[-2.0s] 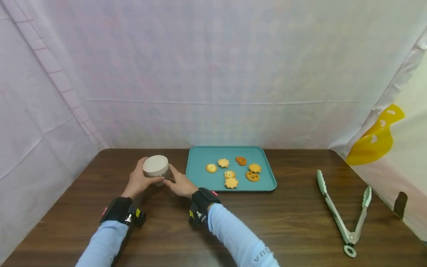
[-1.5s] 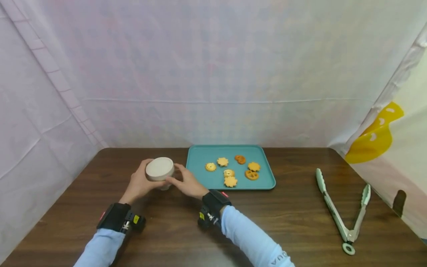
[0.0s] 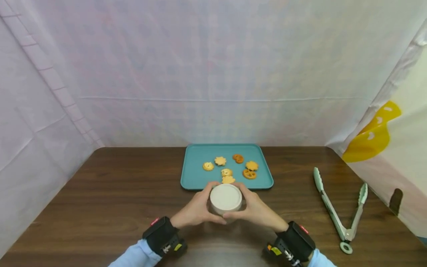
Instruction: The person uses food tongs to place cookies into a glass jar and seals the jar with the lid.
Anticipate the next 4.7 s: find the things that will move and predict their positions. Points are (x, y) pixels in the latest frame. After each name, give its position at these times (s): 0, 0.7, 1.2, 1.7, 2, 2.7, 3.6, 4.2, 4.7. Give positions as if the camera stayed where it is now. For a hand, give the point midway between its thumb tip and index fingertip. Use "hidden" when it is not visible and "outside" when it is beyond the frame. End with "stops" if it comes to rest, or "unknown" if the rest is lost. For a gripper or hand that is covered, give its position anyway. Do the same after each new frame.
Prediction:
white round jar lid: (225, 198) (231, 205) stops
left hand: (223, 202) (230, 208) (231, 207) (230, 211) stops
right hand: (224, 198) (230, 204) (223, 203) (222, 204) (222, 206) (223, 207) (223, 205) (222, 209) (224, 205)

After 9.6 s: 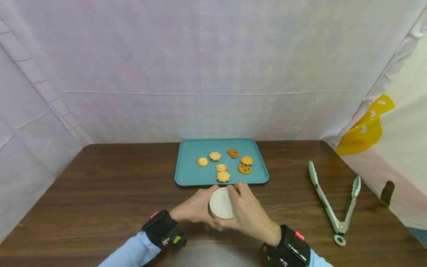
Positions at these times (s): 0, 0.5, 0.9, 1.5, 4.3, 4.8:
white round jar lid: (224, 203) (225, 204) (227, 202) (262, 183) (285, 185) (285, 185)
metal tongs with mint-green tips: (337, 202) (337, 202) (337, 202) (337, 202) (340, 203) (331, 194)
right hand: (219, 205) (217, 205) (221, 201) (257, 180) (326, 191) unknown

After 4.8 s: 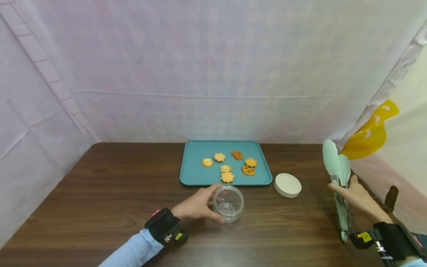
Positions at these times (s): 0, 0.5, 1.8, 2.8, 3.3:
metal tongs with mint-green tips: (332, 194) (319, 179) (282, 171) (280, 172) (285, 172)

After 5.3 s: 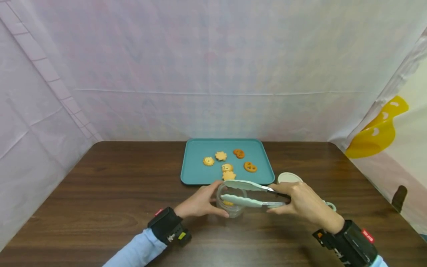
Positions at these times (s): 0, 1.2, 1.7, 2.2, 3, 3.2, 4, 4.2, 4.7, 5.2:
metal tongs with mint-green tips: (271, 197) (280, 178) (288, 177) (288, 178) (284, 176) (284, 176) (284, 176) (284, 177) (285, 177) (285, 181)
pretzel-shaped cookie: (250, 167) (250, 167) (250, 167) (250, 167) (251, 165) (251, 165) (249, 166) (248, 167) (244, 167) (239, 170)
right hand: (265, 200) (276, 180) (280, 177) (280, 178) (277, 178) (278, 178) (279, 177) (281, 177) (281, 179) (281, 184)

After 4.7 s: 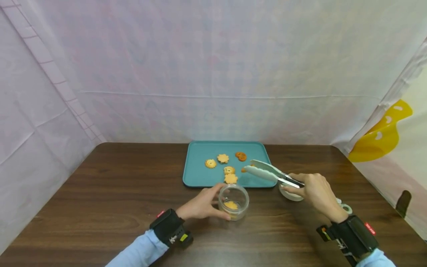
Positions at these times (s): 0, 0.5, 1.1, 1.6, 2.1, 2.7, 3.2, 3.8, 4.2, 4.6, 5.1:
metal tongs with mint-green tips: (287, 180) (287, 184) (283, 194) (277, 198) (276, 199) (275, 202) (275, 201) (276, 185) (274, 182) (266, 183) (270, 182)
pretzel-shaped cookie: (246, 170) (241, 172) (234, 188) (230, 195) (229, 196) (231, 196) (230, 202) stops
right hand: (283, 182) (283, 187) (279, 198) (273, 202) (270, 202) (270, 204) (269, 204) (271, 186) (266, 182) (258, 184) (262, 182)

